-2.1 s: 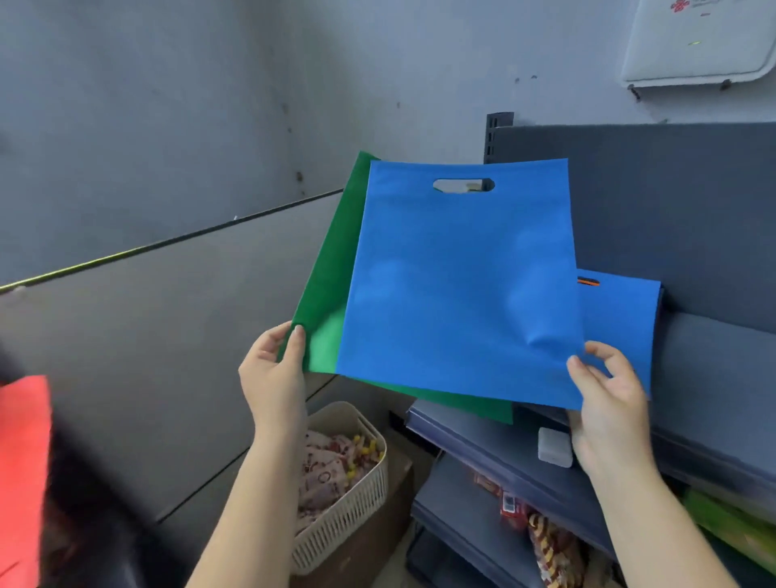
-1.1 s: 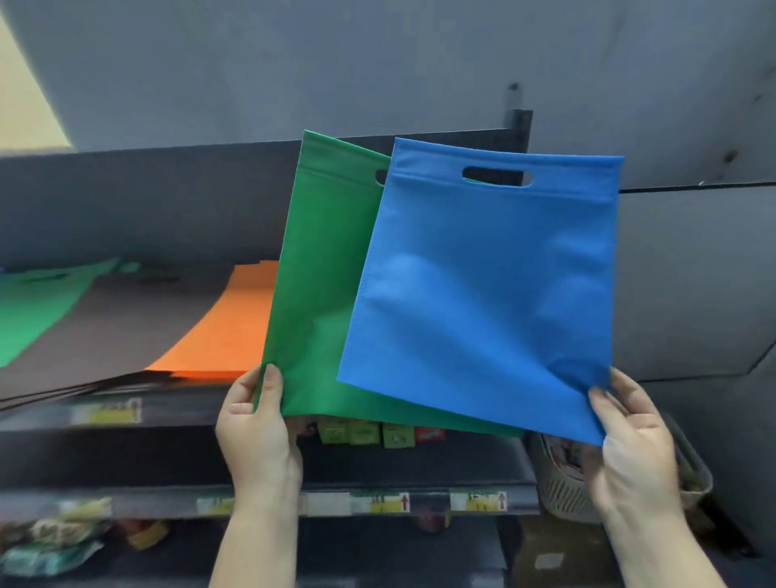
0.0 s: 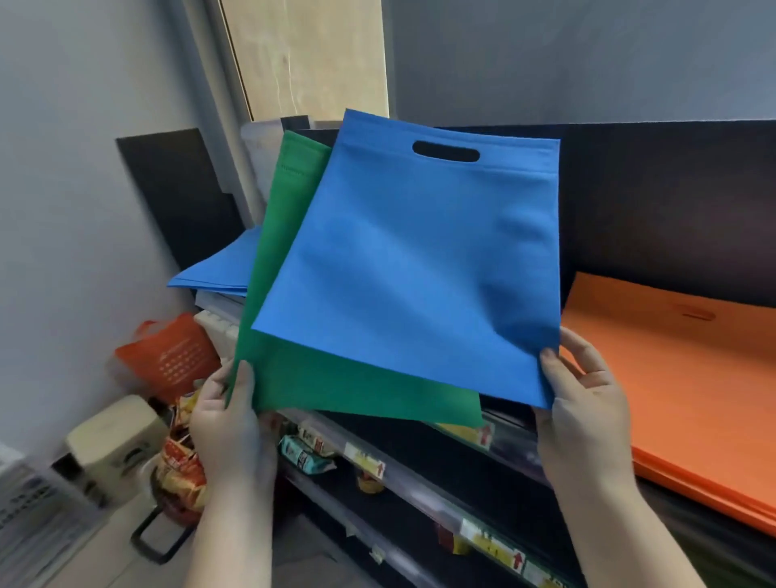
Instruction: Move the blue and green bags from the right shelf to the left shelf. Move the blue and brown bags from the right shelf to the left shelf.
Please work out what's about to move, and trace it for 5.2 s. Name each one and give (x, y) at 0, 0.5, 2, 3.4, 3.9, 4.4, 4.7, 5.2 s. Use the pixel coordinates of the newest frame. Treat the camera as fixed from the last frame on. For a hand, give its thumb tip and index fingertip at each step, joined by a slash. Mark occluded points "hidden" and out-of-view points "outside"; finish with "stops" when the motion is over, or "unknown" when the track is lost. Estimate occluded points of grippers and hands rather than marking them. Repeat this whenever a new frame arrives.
blue bag: (430, 255) (291, 199) (209, 245) hidden hidden hidden hidden hidden
green bag: (291, 285) (257, 224) (360, 281) stops
left hand: (243, 351)/(255, 349) (225, 272)/(224, 268) (188, 261)/(185, 252) outside unknown
right hand: (543, 348)/(545, 327) (409, 280)/(403, 261) (273, 267)/(293, 261) unknown

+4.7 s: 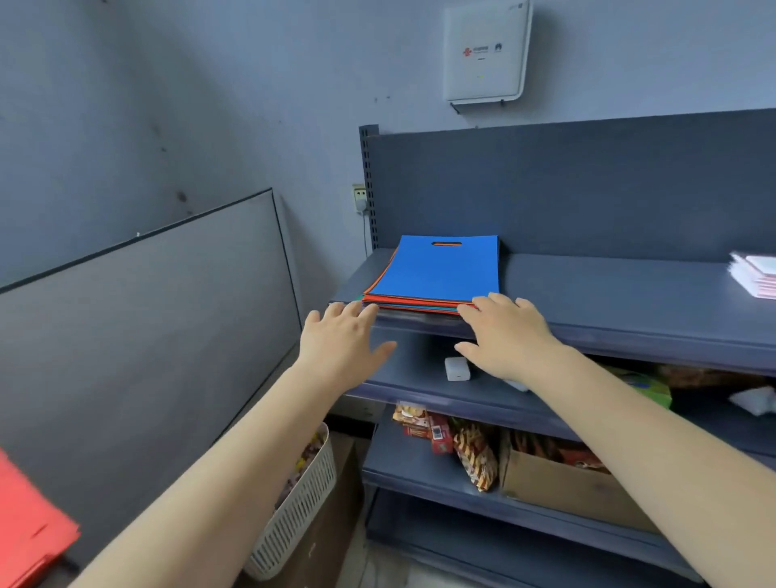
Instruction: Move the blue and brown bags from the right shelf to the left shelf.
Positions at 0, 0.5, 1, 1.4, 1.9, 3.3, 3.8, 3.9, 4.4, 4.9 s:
blue bag: (440, 268) (440, 268) (440, 268) (452, 269) (476, 251) (392, 247) (237, 317) (180, 342) outside hidden
brown bag: hidden hidden hidden (398, 252) (401, 273) (295, 254) outside outside hidden hidden
left hand: (397, 334)/(377, 302) (419, 294)/(408, 277) (425, 291)/(421, 282) (409, 279)/(407, 278) (385, 291)/(372, 287) (286, 297)/(292, 289) outside outside unknown
right hand: (452, 337)/(460, 309) (472, 299)/(479, 284) (487, 291)/(502, 300) (513, 282)/(509, 282) (536, 273)/(532, 259) (467, 282)/(463, 272) (349, 353)/(338, 340) (312, 370)/(301, 360) outside unknown

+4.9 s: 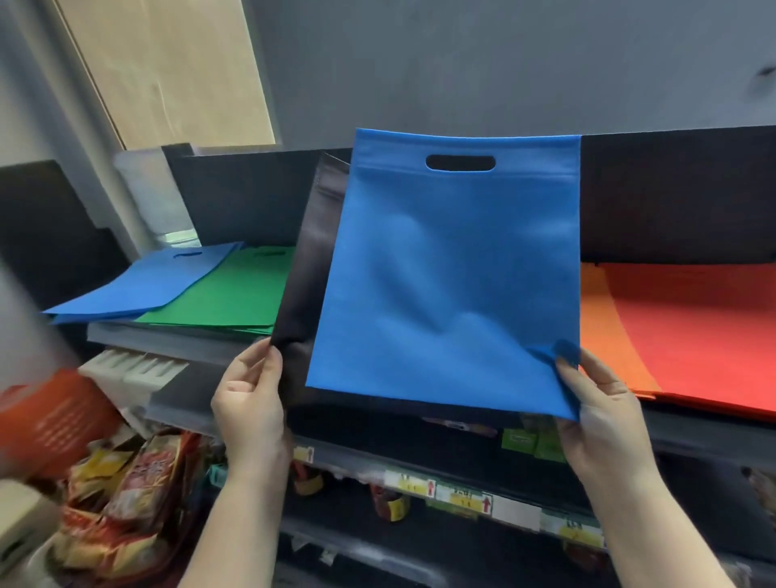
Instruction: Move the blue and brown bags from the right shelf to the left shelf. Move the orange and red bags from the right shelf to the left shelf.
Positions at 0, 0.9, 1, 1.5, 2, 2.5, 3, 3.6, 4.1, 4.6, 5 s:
blue bag: (456, 273) (319, 219) (296, 219) (147, 221) (134, 266) (134, 280) (134, 280) hidden hidden hidden hidden
brown bag: (309, 279) (345, 319) stops
left hand: (272, 345)/(274, 338) (180, 268)/(205, 273) (147, 250)/(185, 257) (77, 267)/(75, 259) (79, 289)/(75, 282) (120, 270)/(121, 254) (253, 269)/(256, 250) (606, 388)/(601, 320) outside unknown
right hand: (555, 356)/(549, 338) (385, 269)/(381, 253) (357, 267)/(354, 251) (202, 259)/(195, 245) (179, 279)/(186, 272) (172, 270)/(195, 255) (277, 277)/(303, 264) (726, 446)/outside outside unknown

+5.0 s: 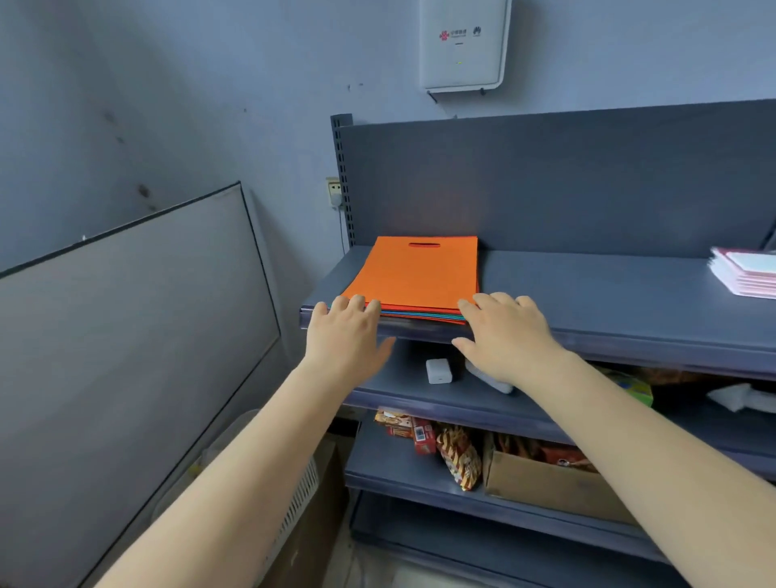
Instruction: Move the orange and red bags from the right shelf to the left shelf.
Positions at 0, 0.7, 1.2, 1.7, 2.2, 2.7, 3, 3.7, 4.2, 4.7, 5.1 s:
orange bag: (416, 272) (416, 272) (444, 269) (461, 267) (456, 259) (431, 262) (358, 294) (54, 377) outside hidden hidden
red bag: hidden hidden (375, 265) (379, 272) (368, 257) (313, 259) (207, 329) hidden hidden hidden hidden
left hand: (393, 331)/(372, 310) (403, 291)/(395, 298) (379, 286)/(365, 277) (359, 285)/(347, 278) (336, 266)/(338, 265) (275, 312)/(277, 306) (163, 419)/(170, 415) unknown
right hand: (448, 330)/(458, 296) (460, 297)/(479, 310) (503, 278)/(508, 281) (519, 282)/(516, 276) (517, 279)/(511, 266) (509, 297)/(503, 283) (455, 339)/(443, 326) unknown

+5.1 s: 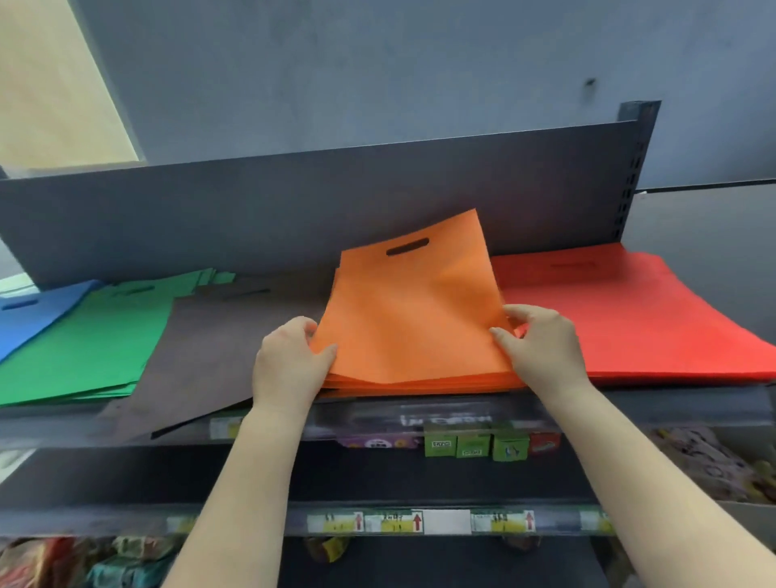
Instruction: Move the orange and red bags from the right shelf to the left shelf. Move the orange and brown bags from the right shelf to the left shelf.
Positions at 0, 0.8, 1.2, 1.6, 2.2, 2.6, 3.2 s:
orange bag: (415, 309) (417, 367) stops
left hand: (332, 338)/(311, 320) (599, 297)/(575, 265) outside outside outside outside outside
right hand: (494, 321)/(504, 297) (656, 316)/(685, 279) outside outside outside outside unknown

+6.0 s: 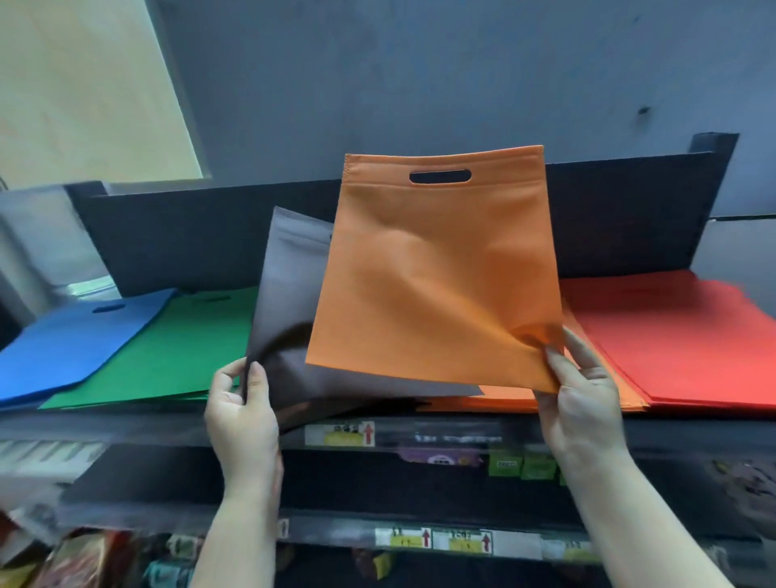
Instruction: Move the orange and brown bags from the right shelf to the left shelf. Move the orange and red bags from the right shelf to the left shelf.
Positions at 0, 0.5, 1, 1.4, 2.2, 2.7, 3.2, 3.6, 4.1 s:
orange bag: hidden hidden (442, 264) (480, 283) (487, 346) (487, 346) hidden hidden hidden
brown bag: (291, 309) (315, 372) (298, 344) (300, 346) (300, 346) hidden hidden hidden hidden
left hand: (252, 357)/(258, 358) (307, 403)/(292, 381) (311, 391)/(319, 381) (375, 324)/(379, 322) (545, 340)/(524, 316) outside outside outside outside

